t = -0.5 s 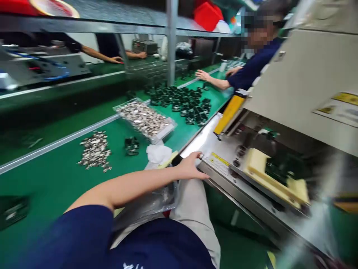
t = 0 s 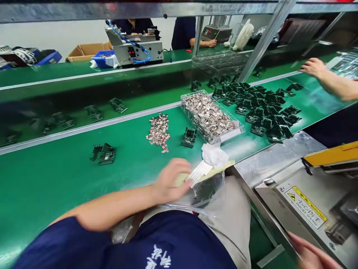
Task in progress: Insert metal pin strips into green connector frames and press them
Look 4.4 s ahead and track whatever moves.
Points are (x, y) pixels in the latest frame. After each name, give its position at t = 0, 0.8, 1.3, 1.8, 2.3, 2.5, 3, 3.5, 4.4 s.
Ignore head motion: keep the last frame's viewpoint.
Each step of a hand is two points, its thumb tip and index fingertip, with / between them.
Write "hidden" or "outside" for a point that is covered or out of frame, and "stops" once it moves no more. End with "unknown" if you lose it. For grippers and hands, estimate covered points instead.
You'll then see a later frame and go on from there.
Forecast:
green connector frame: (103, 154) (113, 164) (212, 165) (213, 167) (209, 169) (209, 171) (209, 172) (211, 175) hidden
left hand: (192, 183)/(194, 176) (119, 169)/(114, 158) (219, 181)/(208, 165) (220, 181)/(208, 166) (215, 176)/(207, 158) (211, 174)/(207, 161) (210, 175)/(209, 162) (209, 178)/(209, 165) outside

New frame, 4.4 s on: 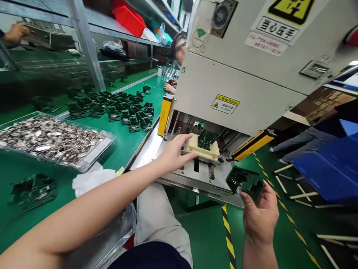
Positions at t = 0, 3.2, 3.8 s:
green connector frame: hidden outside (11, 218)
white wiping cloth: hidden (77, 169) outside
left hand: (196, 154)/(193, 136) outside (31, 227)/(10, 208)
right hand: (238, 189)/(255, 178) (97, 165)/(100, 166) (36, 211)/outside

